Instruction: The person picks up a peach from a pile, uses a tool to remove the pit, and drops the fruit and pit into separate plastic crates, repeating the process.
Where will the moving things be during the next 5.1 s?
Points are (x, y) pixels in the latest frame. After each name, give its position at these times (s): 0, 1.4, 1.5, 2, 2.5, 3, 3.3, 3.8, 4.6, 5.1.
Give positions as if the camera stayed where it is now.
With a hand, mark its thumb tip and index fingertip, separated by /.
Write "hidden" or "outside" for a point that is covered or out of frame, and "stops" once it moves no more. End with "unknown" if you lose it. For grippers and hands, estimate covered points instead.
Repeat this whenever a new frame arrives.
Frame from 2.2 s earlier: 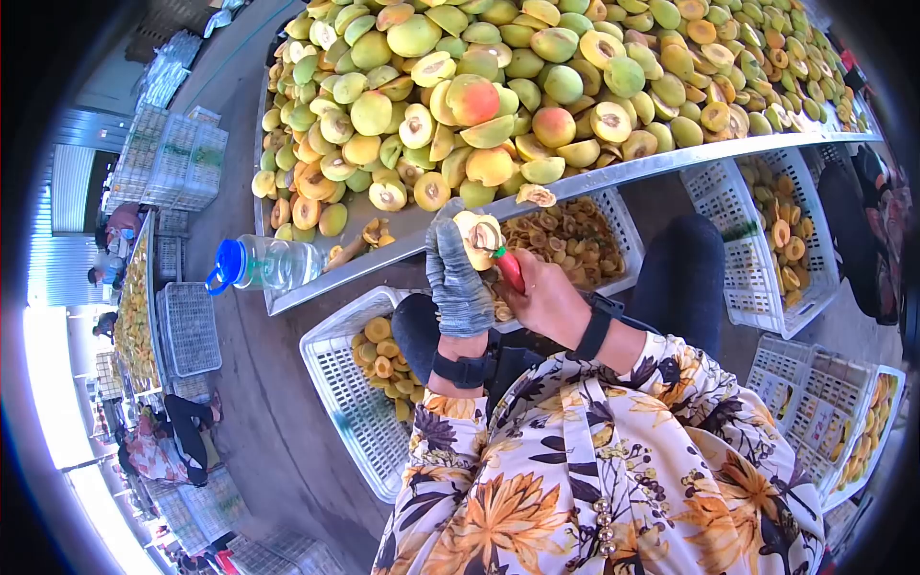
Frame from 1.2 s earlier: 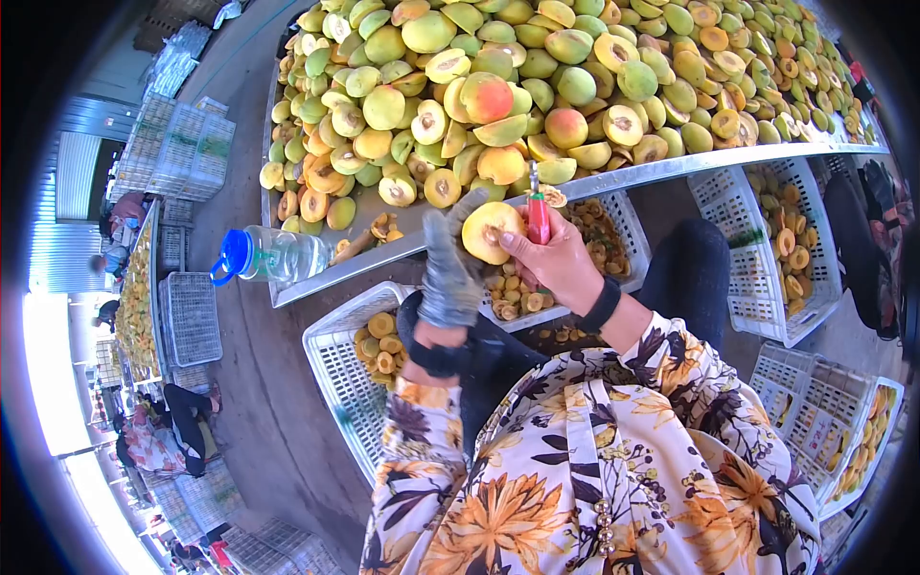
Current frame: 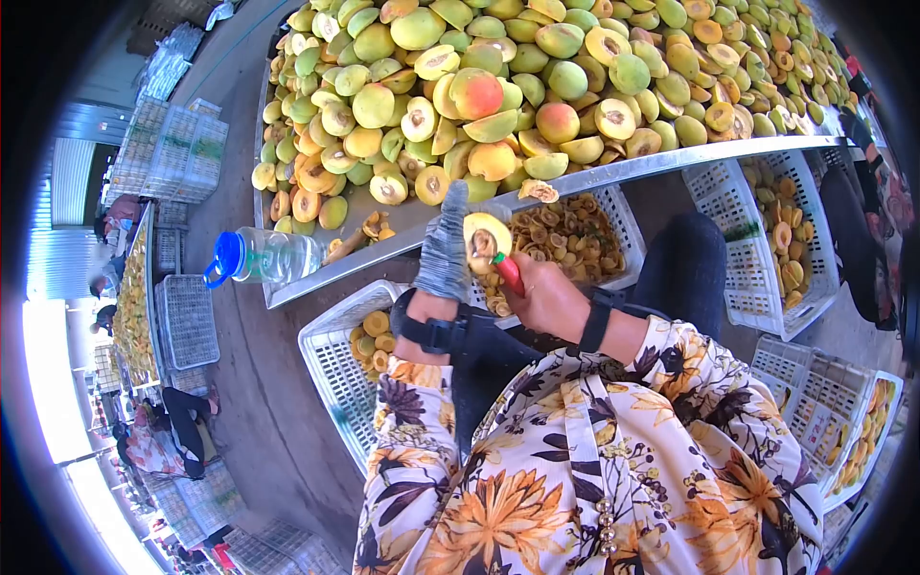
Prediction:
red-handled pitting tool: (507, 272) (513, 285) (516, 289) (513, 293) (538, 281) (575, 253) (583, 225) (518, 228) (522, 288) (515, 277)
yellow peach half: (486, 241) (498, 254) (502, 257) (504, 258) (395, 309) hidden hidden hidden hidden hidden
yellow-green peach half: (388, 187) (388, 187) (388, 187) (388, 187) (388, 187) (393, 179) (402, 184) (484, 255) (509, 256) (496, 246)
left hand: (457, 186)/(499, 216) (484, 221)/(496, 221) (488, 222)/(500, 223) (484, 218)/(511, 224) (373, 285)/(390, 278) (410, 193)/(376, 163) (419, 184)/(402, 184) (446, 228)/(478, 226) (481, 233)/(484, 224) (464, 229)/(474, 212)
right hand: (509, 292)/(511, 277) (518, 313)/(518, 309) (519, 324)/(517, 322) (510, 333)/(503, 332) (535, 300)/(543, 290) (568, 277)/(577, 261) (558, 252)/(576, 209) (496, 258)/(507, 230) (523, 307)/(525, 294) (516, 301)/(519, 284)

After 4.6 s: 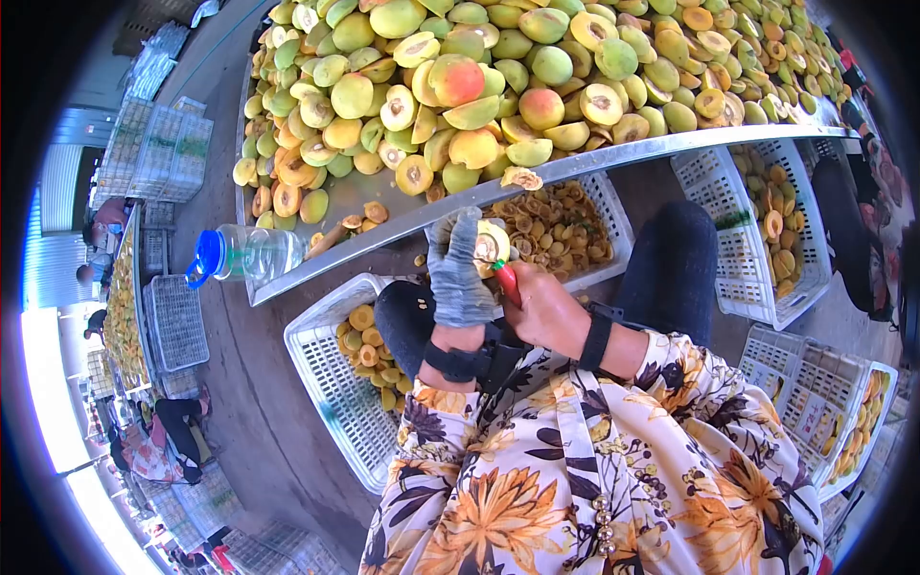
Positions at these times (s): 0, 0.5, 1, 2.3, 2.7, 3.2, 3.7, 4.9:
red-handled pitting tool: (506, 279) (498, 268) (491, 287) (496, 244) (507, 264) (503, 293) (500, 283) (518, 285)
yellow-green peach half: (490, 246) (476, 235) (471, 259) (463, 246) (479, 242) (477, 266) (476, 252) (415, 271)
left hand: (462, 222)/(465, 213) (443, 219)/(455, 201) (453, 225)/(468, 220) (426, 228)/(458, 211) (440, 220)/(462, 208) (469, 207)/(501, 233) (452, 212)/(475, 212) (394, 242)/(414, 241)
right hand: (507, 299)/(509, 285) (499, 292)/(503, 275) (500, 306)/(499, 287) (473, 258)/(487, 249) (504, 284)/(516, 269) (508, 306)/(510, 296) (500, 316)/(503, 316) (515, 326)/(503, 323)

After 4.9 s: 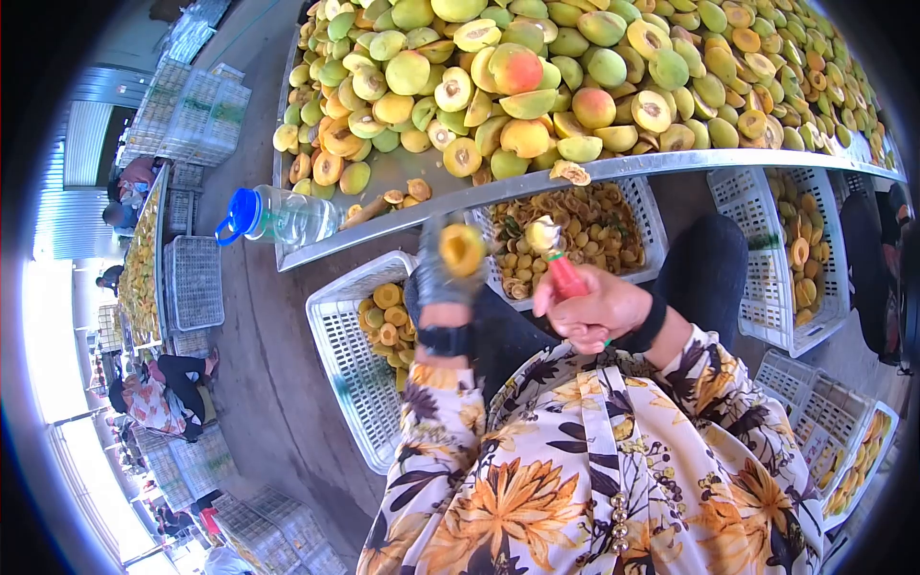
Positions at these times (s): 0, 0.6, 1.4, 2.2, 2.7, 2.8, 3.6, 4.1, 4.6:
red-handled pitting tool: (563, 273) (579, 270) (549, 204) (545, 272) (563, 228) (572, 224) (561, 262) (552, 279) (540, 290)
yellow peach half: (461, 157) (466, 148) (514, 224) (536, 236) (532, 219) (540, 230) (536, 234) (539, 248) (526, 263)
left hand: (439, 219)/(459, 221) (479, 167)/(449, 137) (491, 207)/(501, 197) (515, 199)/(526, 205) (499, 194)/(516, 179) (511, 208)/(521, 188) (501, 204)/(524, 201) (521, 200)/(536, 210) (516, 214)/(529, 221)
right hand: (556, 313)/(544, 309) (582, 285)/(590, 274) (534, 225)/(548, 202) (546, 289)/(553, 276) (539, 242)/(542, 236) (542, 240)/(548, 230) (554, 282)/(566, 266) (557, 295)/(562, 285) (543, 307)/(546, 300)

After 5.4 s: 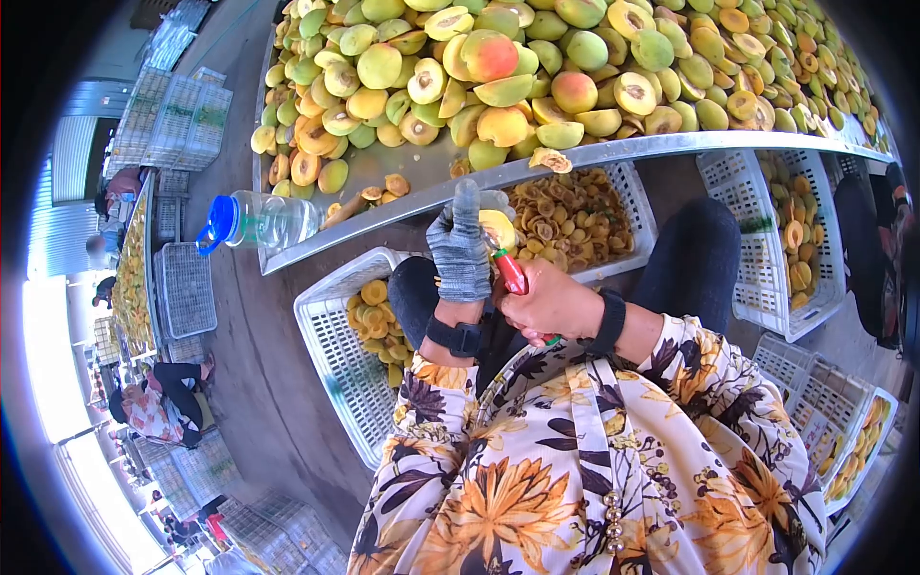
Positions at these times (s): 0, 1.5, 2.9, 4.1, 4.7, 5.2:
red-handled pitting tool: (509, 269) (545, 253) (508, 253) (510, 279) (500, 284) (545, 255)
yellow-green peach half: (418, 128) (418, 128) (473, 231) (489, 242) (482, 250) (402, 261)
left hand: (466, 188)/(496, 201) (380, 155)/(359, 137) (445, 208)/(461, 195) (453, 203)/(487, 212) (457, 205)/(489, 222) (364, 233)/(399, 231)
right hand: (503, 310)/(503, 306) (546, 270)/(556, 259) (508, 276)/(515, 260) (509, 311)/(514, 305) (496, 327)/(489, 325) (531, 298)/(519, 289)

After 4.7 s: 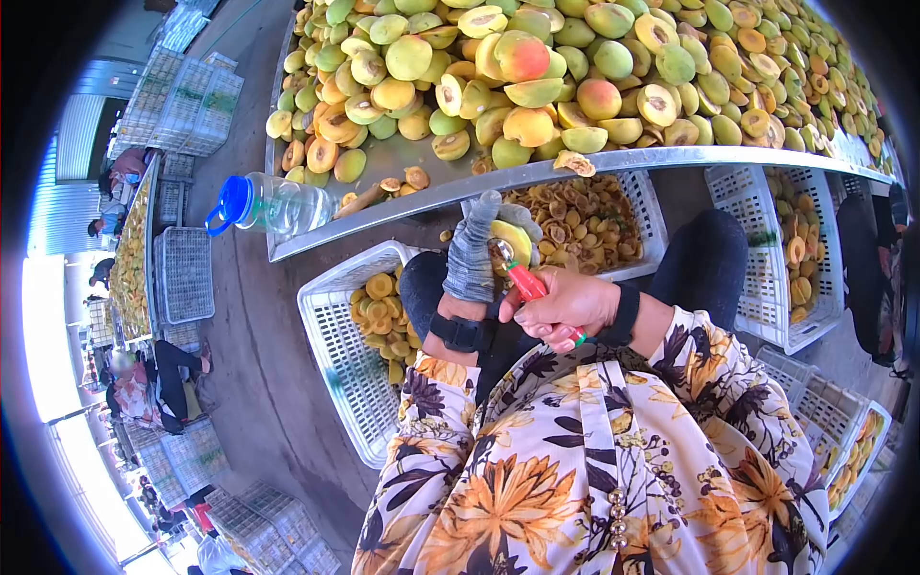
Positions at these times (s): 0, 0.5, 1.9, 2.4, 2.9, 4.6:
red-handled pitting tool: (525, 280) (572, 254) (551, 215) (549, 255) (548, 274) (575, 258)
yellow-green peach half: (509, 246) (423, 253) hidden hidden hidden hidden
yellow peach half: (450, 144) (450, 144) (517, 239) (512, 235) (533, 236) (402, 291)
left hand: (487, 199)/(516, 219) (386, 222)/(422, 223) (502, 214)/(529, 212) (484, 207)/(500, 200) (516, 208)/(523, 202) (394, 262)/(394, 258)
right hand: (519, 323)/(511, 320) (556, 295)/(545, 286) (531, 241)/(535, 210) (544, 275)/(551, 243) (548, 299)/(555, 283) (577, 272)/(575, 260)

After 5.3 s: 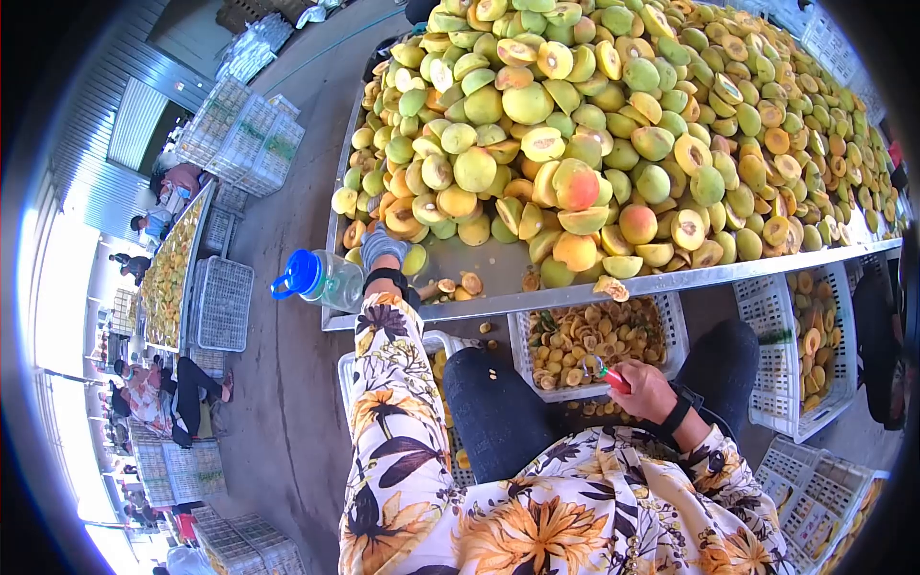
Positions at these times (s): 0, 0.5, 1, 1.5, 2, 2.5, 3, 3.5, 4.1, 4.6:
red-handled pitting tool: (614, 378) (582, 308) (590, 346) (576, 378) (577, 382) (590, 368) (574, 357) (573, 349) (566, 373) (560, 387)
orange peach half: (379, 234) (558, 320) (551, 343) (576, 356) (563, 341) hidden hidden hidden hidden hidden
green peach half: (414, 260) (414, 260) (414, 260) (414, 260) (414, 260) (414, 260) (461, 280) (559, 329) (560, 359) (556, 367)
left hand: (412, 248)/(381, 225) (566, 342)/(543, 277) (520, 318)/(534, 315) (552, 317)/(560, 313) (543, 308)/(548, 304) (405, 320)/(385, 317) (429, 262)/(461, 258) (527, 303)/(544, 290) (541, 326)/(553, 316) (550, 330)/(562, 329)
right hand: (612, 391)/(616, 378) (567, 325)/(565, 314) (576, 364)/(591, 346) (580, 394)/(583, 385) (572, 418)/(559, 416) (593, 382)/(599, 372) (575, 372)/(584, 361) (576, 369)/(581, 355) (563, 393)/(568, 390) (561, 413)/(562, 416)

